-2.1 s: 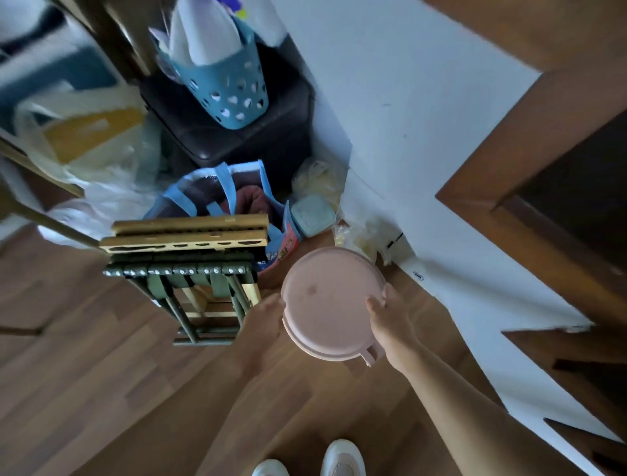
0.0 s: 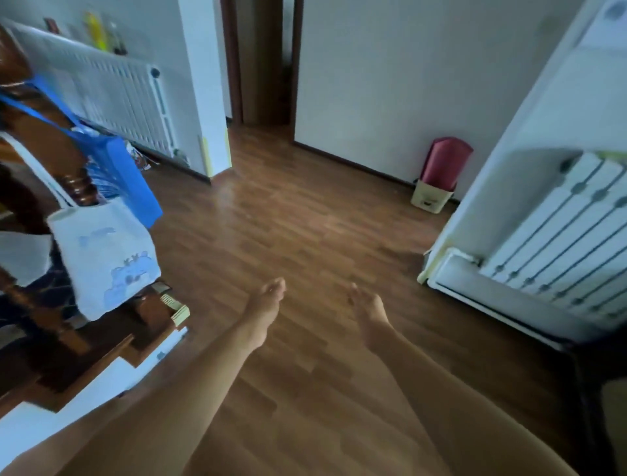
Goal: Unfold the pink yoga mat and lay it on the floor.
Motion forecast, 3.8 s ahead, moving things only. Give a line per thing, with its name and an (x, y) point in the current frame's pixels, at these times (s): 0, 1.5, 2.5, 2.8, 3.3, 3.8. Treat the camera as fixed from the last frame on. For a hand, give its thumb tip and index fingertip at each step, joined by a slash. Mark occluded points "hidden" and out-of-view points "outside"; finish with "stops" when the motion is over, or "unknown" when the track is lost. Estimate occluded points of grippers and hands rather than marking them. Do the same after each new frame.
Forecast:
left hand: (282, 284)/(283, 282) (414, 139)/(413, 144) (427, 111)/(426, 114) (427, 100)/(427, 104) (438, 101)/(436, 105) (449, 104)/(446, 107)
right hand: (349, 284)/(347, 294) (453, 147)/(448, 161) (457, 117)/(453, 121) (452, 105)/(449, 111) (461, 108)/(457, 114) (473, 108)/(471, 110)

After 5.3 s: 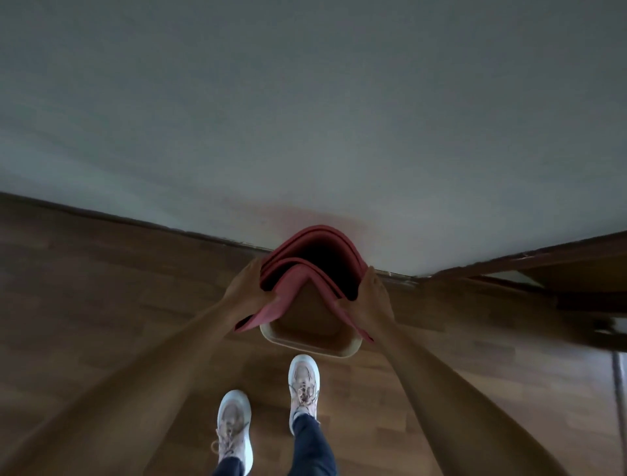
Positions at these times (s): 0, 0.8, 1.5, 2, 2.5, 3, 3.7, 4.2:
pink yoga mat: (310, 270) (306, 266) (62, 374) outside outside outside outside outside
left hand: (280, 294)/(275, 259) (249, 264)/(268, 255) outside unknown
right hand: (334, 300)/(371, 266) (356, 270)/(351, 262) outside outside outside outside outside outside

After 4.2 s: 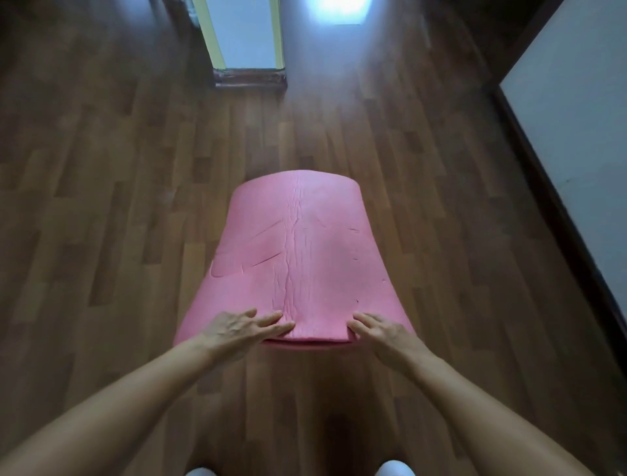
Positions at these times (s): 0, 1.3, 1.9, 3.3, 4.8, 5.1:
pink yoga mat: (296, 257) (255, 284) (251, 285) (246, 290) (383, 289) (386, 285)
left hand: (250, 323)/(297, 316) (249, 342)/(260, 311) (195, 313)/(176, 294) (189, 294)/(185, 264) (520, 273)/(526, 270) (518, 289)/(519, 274)
right hand: (365, 333)/(349, 322) (289, 335)/(289, 309) (265, 337)/(262, 312) (273, 311)/(265, 288) (520, 268)/(527, 243) (518, 287)/(520, 268)

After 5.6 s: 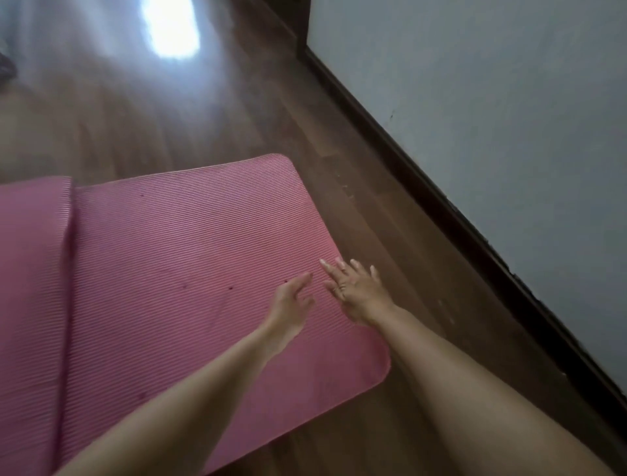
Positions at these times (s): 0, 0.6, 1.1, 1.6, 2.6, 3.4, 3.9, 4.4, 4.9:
pink yoga mat: (118, 319) (122, 316) (166, 290) (219, 271) (231, 268) (188, 281) (175, 285) (91, 322) (48, 337)
left hand: (317, 296)/(312, 271) (266, 331)/(250, 283) (277, 327)/(262, 271) (322, 309)/(316, 259) (302, 279)/(298, 251) (200, 316)/(190, 282) (199, 323)/(190, 285) (92, 367)/(83, 323) (66, 388)/(70, 334)
right hand: (324, 280)/(322, 257) (328, 312)/(326, 279) (333, 312)/(337, 272) (348, 292)/(361, 261) (330, 292)/(334, 264) (331, 294)/(333, 267) (213, 330)/(203, 287) (207, 348)/(201, 298) (49, 400)/(61, 336)

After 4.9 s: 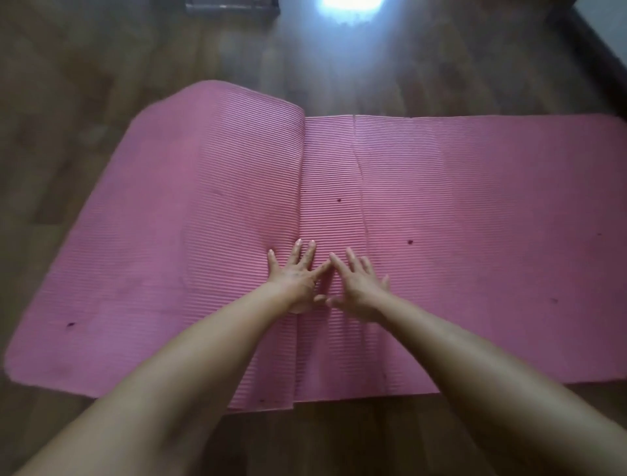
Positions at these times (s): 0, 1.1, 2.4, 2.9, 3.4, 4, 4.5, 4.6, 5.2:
pink yoga mat: (323, 250) (271, 256) (251, 249) (263, 249) (267, 247) (262, 249) (270, 252) (275, 252) (273, 241)
left hand: (328, 296)/(331, 254) (221, 298)/(221, 256) (80, 292)/(84, 243) (84, 297)/(75, 247) (105, 255)/(87, 214) (62, 360)/(54, 292) (88, 360)/(83, 290) (109, 364)/(101, 296) (124, 343)/(125, 288)
right hand: (324, 301)/(331, 253) (292, 301)/(302, 248) (222, 312)/(232, 256) (206, 290)/(217, 244) (139, 308)/(155, 250) (152, 364)/(162, 289) (191, 353)/(200, 283) (216, 355)/(231, 287) (244, 337)/(255, 283)

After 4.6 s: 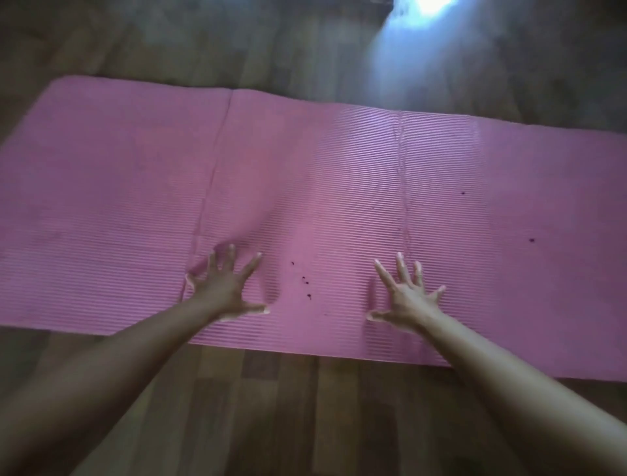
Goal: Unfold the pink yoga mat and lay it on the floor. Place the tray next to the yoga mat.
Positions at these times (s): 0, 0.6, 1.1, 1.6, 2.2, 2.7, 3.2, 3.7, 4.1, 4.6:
left hand: (270, 311)/(260, 251) (291, 294)/(285, 246) (429, 201)/(401, 173) unknown
right hand: (362, 317)/(375, 258) (390, 304)/(398, 258) (538, 256)/(546, 212) unknown

